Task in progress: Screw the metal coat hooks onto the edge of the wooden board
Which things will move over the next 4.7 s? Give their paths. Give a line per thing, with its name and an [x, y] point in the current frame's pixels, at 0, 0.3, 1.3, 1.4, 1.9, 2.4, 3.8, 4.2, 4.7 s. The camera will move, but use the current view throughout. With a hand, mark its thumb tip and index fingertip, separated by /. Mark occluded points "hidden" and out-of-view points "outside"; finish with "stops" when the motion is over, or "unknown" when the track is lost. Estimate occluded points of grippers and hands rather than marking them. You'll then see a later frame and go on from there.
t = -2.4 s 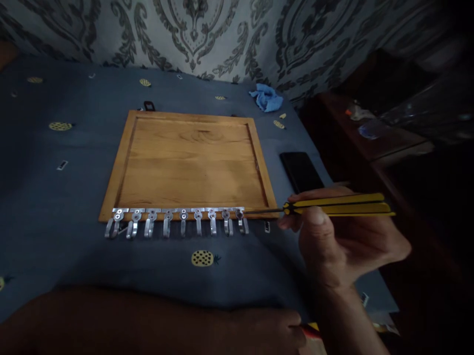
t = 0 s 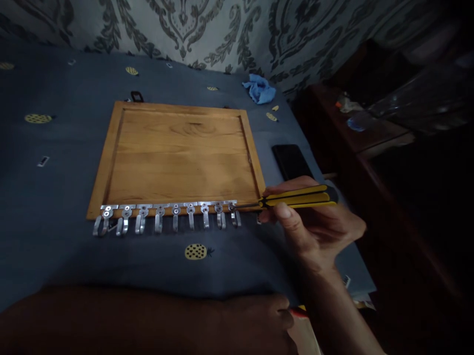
yellow and black screwdriver: [289, 199] [321, 197] [285, 196] [285, 197] [286, 200] [287, 201] [282, 197] [281, 196] [300, 193]
left hand: [272, 354]/[259, 349] outside [274, 349]/[263, 348] [277, 350]/[261, 347] [274, 351]/[259, 346] [281, 350]/[268, 349] [274, 350]/[257, 345] [277, 350]/[259, 342] [273, 349]/[263, 345]
right hand: [266, 204]/[266, 209] [297, 200]/[292, 192] [262, 199]/[262, 206] [262, 202]/[261, 208] [261, 204]/[264, 201] [264, 203]/[267, 198] [259, 203]/[261, 211] [255, 201]/[258, 210] [275, 196]/[276, 194]

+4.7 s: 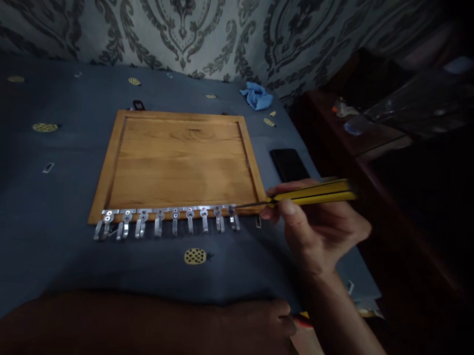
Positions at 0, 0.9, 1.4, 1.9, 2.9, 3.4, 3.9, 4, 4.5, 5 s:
yellow and black screwdriver: [296, 197] [283, 203] [280, 203] [283, 206] [281, 209] [282, 205] [284, 210] [284, 209] [350, 197] [293, 201]
left hand: outside outside/[262, 354] outside outside outside/[260, 354] outside/[260, 349] outside stops
right hand: [272, 199]/[273, 198] [257, 206]/[261, 205] [265, 211]/[261, 207] [258, 205]/[266, 204] [251, 209]/[258, 211] [253, 206]/[258, 205] [252, 216]/[258, 204] [251, 214]/[255, 206] [320, 194]/[305, 192] [267, 201]/[268, 208]

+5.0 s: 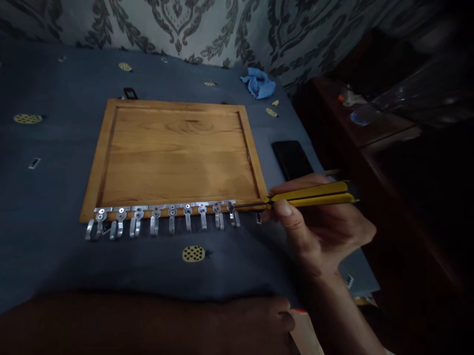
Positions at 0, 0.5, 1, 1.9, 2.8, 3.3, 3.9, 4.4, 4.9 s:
yellow and black screwdriver: [298, 198] [288, 200] [288, 201] [270, 193] [268, 203] [284, 204] [293, 206] [279, 207] [350, 213]
left hand: outside/[254, 350] outside/[260, 350] outside/[257, 349] outside/[264, 350] unknown
right hand: [269, 198]/[269, 206] [261, 203]/[262, 209] [261, 207]/[261, 209] [280, 183]/[258, 175] [285, 171]/[281, 220] [323, 183]/[300, 228] unknown

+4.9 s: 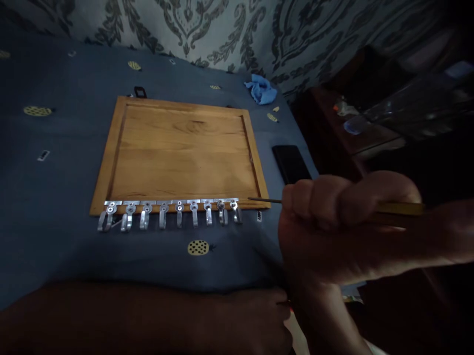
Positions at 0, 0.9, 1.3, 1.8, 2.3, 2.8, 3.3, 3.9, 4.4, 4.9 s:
yellow and black screwdriver: [348, 206] [337, 192] [303, 200] [306, 227] [303, 240] [300, 238] [324, 255] [333, 260] [368, 207] [311, 176]
right hand: [450, 167]/[341, 227] [469, 143]/[336, 191] [357, 151]/[287, 185] [361, 241]/[312, 228] [332, 261]/[309, 234] [306, 254]/[305, 231] [345, 275]/[329, 248] [361, 277]/[340, 254] unknown

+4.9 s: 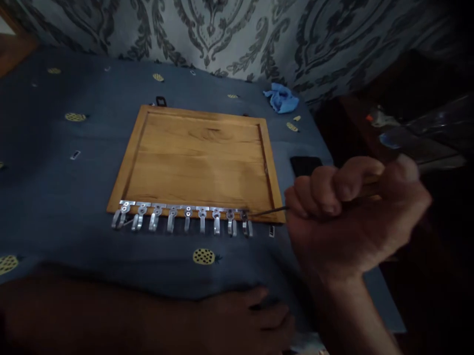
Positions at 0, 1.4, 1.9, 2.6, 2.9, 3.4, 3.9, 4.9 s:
yellow and black screwdriver: [333, 195] [310, 197] [315, 202] [309, 202] [307, 202] [297, 200] [296, 197] [302, 199]
left hand: outside/[277, 337] [280, 318]/[271, 281] [279, 317]/[267, 277] [278, 312]/[268, 278] [274, 314]/[267, 278] [276, 307]/[268, 279] [275, 311]/[267, 277] [274, 302]/[268, 279]
right hand: [390, 150]/[350, 206] [336, 182]/[292, 194] [340, 196]/[295, 200] unknown

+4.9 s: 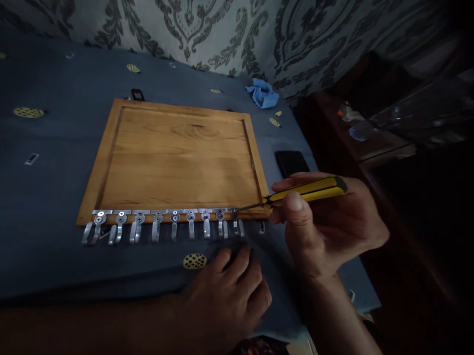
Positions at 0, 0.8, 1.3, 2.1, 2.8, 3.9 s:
yellow and black screwdriver: [293, 196] [290, 198] [288, 201] [307, 201] [294, 202] [290, 206]
right hand: [281, 193]/[296, 177] [267, 199]/[271, 206] [255, 202]/[274, 202] [279, 194]/[294, 204] [264, 198]/[281, 207] [258, 209]/[269, 205]

